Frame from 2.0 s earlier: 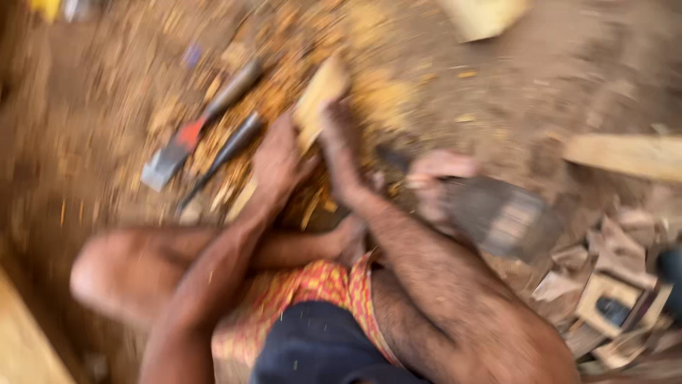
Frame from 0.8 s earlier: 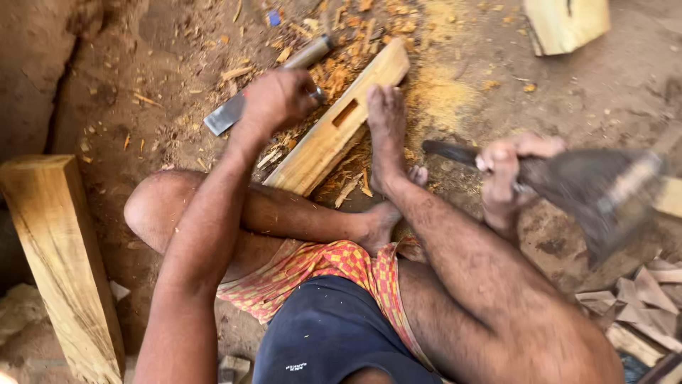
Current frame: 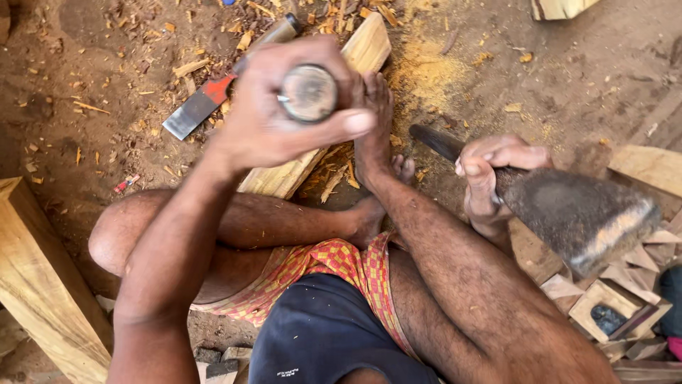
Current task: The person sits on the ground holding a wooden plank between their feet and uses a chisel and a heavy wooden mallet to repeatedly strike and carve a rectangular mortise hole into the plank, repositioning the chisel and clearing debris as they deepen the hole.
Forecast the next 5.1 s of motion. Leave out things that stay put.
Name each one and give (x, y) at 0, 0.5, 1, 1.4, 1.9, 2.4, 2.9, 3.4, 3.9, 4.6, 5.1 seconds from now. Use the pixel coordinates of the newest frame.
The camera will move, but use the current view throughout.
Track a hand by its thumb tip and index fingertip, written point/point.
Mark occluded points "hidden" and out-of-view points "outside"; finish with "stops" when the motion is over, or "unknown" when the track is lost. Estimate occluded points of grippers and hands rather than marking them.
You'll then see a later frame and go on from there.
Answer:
iron adze with dark wooden handle: (543, 203) (578, 224) (623, 186) (507, 138) (475, 55) (576, 177) (604, 191) (493, 86) (624, 129) (580, 211) (614, 194)
narrow chisel with dark metal-ringed handle: (310, 94) (339, 95) (374, 100) (385, 90) (389, 62) (402, 57) (384, 92) (395, 80) (419, 53) (313, 101) (357, 136)
left hand: (368, 122)/(338, 110) (400, 131)/(370, 110) (412, 120)/(369, 109) (406, 107)/(397, 100) (414, 82)/(420, 65) (418, 115)/(412, 113) (418, 116)/(387, 110) (427, 100)/(403, 87) (445, 75)/(420, 71) (385, 107)/(348, 112) (407, 136)/(379, 133)
right hand: (349, 101)/(359, 74) (371, 121)/(387, 104) (599, 162)/(598, 154) (400, 134)/(404, 118) (412, 122)/(430, 117) (493, 137)/(520, 135) (531, 168)/(550, 155) (419, 124)/(439, 116) (349, 126)/(369, 123) (506, 151)/(532, 154) (525, 156)/(561, 144)

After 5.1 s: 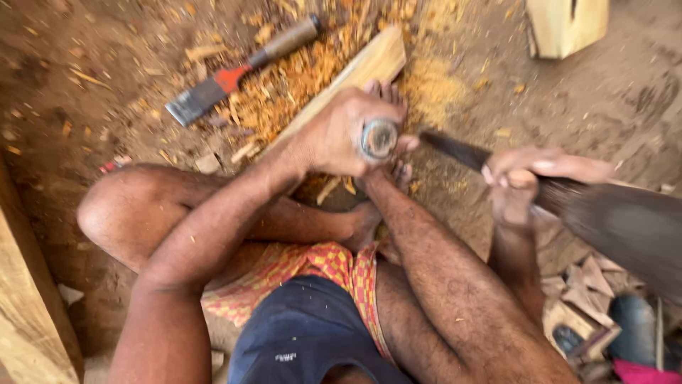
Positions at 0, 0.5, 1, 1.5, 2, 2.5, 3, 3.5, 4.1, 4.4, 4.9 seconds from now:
iron adze with dark wooden handle: (602, 215) (588, 197) (482, 91) (422, 124) (518, 124) (579, 210) (592, 241) (447, 113) (431, 130) (528, 151) (539, 158)
narrow chisel with dark metal-ringed handle: (378, 140) (395, 87) (401, 90) (400, 60) (301, 173) (360, 110) (365, 89) (348, 115) (333, 138) (383, 75) (307, 164)
left hand: (418, 146)/(391, 141) (421, 116)/(398, 105) (415, 124)/(412, 99) (433, 76)/(432, 60) (337, 179)/(335, 169) (415, 163)/(381, 109) (408, 113)/(379, 104) (396, 118)/(391, 91) (361, 156)/(372, 109) (426, 99)/(407, 80) (297, 209)/(285, 203)
right hand: (526, 175)/(557, 167) (421, 157)/(436, 125) (434, 118)/(449, 92) (414, 78)/(427, 63) (348, 103)/(356, 95) (504, 160)/(528, 162) (517, 185)/(539, 177) (421, 156)/(425, 128) (409, 163)/(423, 125) (438, 123)/(445, 126) (366, 96)/(366, 73)

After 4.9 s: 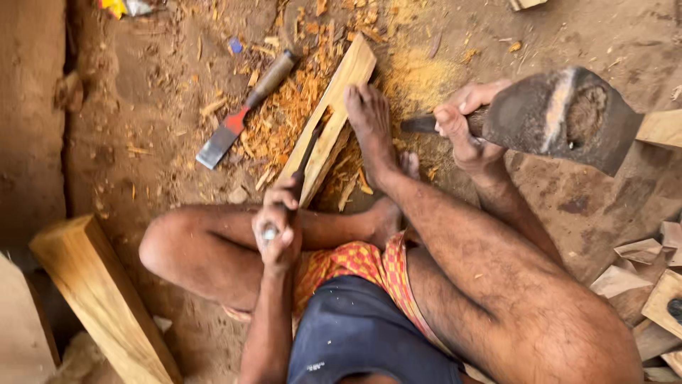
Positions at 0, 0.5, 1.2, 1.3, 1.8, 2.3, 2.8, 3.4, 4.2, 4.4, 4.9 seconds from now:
iron adze with dark wooden handle: (543, 117) (530, 204) (575, 231) (548, 240) (549, 191) (569, 177) (564, 149) (573, 205) (553, 206) (557, 217) (620, 216)
narrow chisel with dark metal-ringed handle: (295, 183) (243, 92) (331, 118) (294, 157) (299, 182) (301, 189) (298, 184) (234, 122) (252, 122) (236, 130) (318, 106)
left hand: (291, 224)/(287, 222) (247, 124)/(228, 67) (371, 117)/(352, 116) (341, 144)/(327, 145) (315, 220)/(306, 219) (315, 220)/(313, 226) (305, 225)/(303, 219) (341, 92)/(318, 80) (325, 98)/(328, 84) (323, 95)/(310, 90) (348, 97)/(350, 83)
right hand: (349, 109)/(346, 89) (351, 100)/(354, 92) (347, 122)/(363, 91) (353, 117)/(363, 105) (354, 110)/(359, 81) (358, 105)/(365, 82) (347, 99)/(362, 69) (356, 110)/(362, 90) (353, 109)/(368, 83) (355, 110)/(370, 87) (359, 134)/(375, 117)

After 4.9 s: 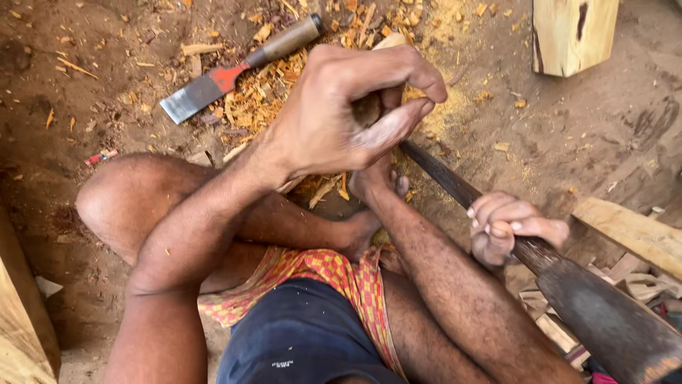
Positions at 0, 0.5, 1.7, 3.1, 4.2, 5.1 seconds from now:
iron adze with dark wooden handle: (570, 288) (574, 278) (594, 162) (572, 182) (539, 186) (548, 200)
narrow chisel with dark metal-ringed handle: (367, 109) (419, 115) (414, 82) (444, 69) (325, 173) (416, 78)
left hand: (404, 112)/(415, 99) (452, 125)/(461, 100) (425, 108)/(405, 102) (470, 97)/(434, 85) (374, 163)/(370, 137) (444, 108)/(415, 92)
right hand: (359, 133)/(377, 120) (508, 224)/(527, 223) (344, 145)/(356, 124) (343, 141)/(358, 134) (464, 170)/(469, 164) (597, 255)/(589, 228)

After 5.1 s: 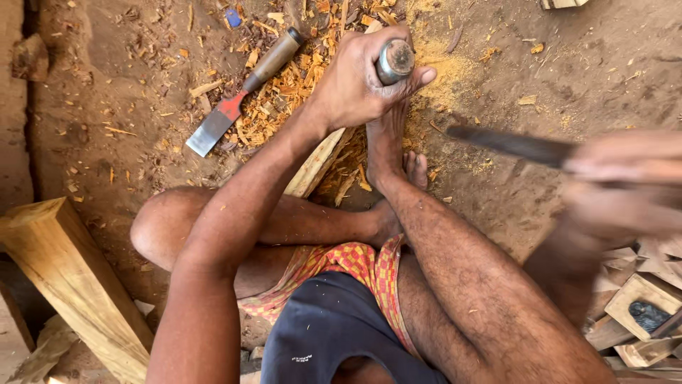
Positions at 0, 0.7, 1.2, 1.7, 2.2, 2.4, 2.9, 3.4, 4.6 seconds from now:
iron adze with dark wooden handle: (554, 153) (572, 167) (607, 191) (489, 66) (577, 97) (487, 89) (577, 177) (556, 154) (543, 109)
narrow chisel with dark metal-ringed handle: (393, 61) (414, 0) (389, 53) (389, 66) (415, 35) (311, 175) (401, 46) (398, 87) (377, 83)
left hand: (427, 82)/(397, 75) outside/(425, 7) (427, 67)/(403, 56) (420, 79)/(402, 64) (429, 58)/(419, 44) (392, 136)/(367, 142) (430, 62)/(406, 59) (430, 97)/(403, 90) (407, 74)/(391, 68)
right hand: (620, 202)/(606, 173) (353, 133)/(362, 114) (355, 141)/(367, 129) (414, 113)/(437, 105) (391, 116)/(406, 95) (406, 117)/(424, 90) (375, 108)/(386, 88) (359, 117)/(372, 99) (450, 116)/(454, 108)

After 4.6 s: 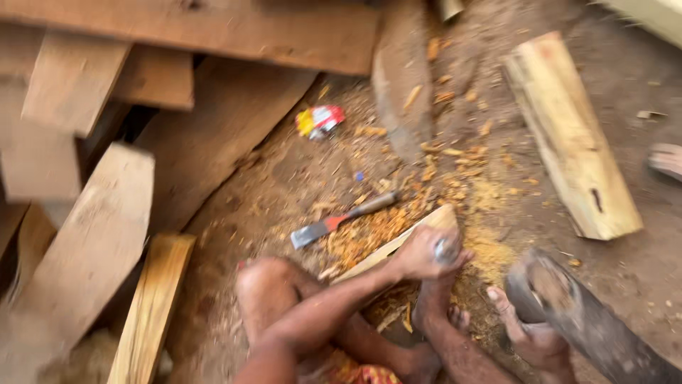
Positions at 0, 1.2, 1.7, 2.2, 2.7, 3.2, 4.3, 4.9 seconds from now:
iron adze with dark wooden handle: (581, 315) outside (629, 318) outside (509, 244) (625, 340) (627, 360) (606, 351)
narrow chisel with dark metal-ringed handle: (443, 250) (451, 242) (478, 221) (466, 239) (409, 262) (404, 262) (461, 241) (503, 224)
left hand: (467, 250)/(456, 243) (479, 258)/(456, 251) (501, 240)/(480, 232) (486, 253)/(467, 247) (445, 267)/(435, 258) (456, 254)/(450, 241) (489, 257)/(463, 246) (499, 241)/(495, 240)
right hand: (498, 294)/(502, 289) (552, 341)/(583, 352) (626, 337)/(660, 325) (425, 273)/(439, 260) (487, 288)/(499, 264) (539, 296)/(562, 302) (426, 265)/(435, 271) (412, 264)/(422, 269)

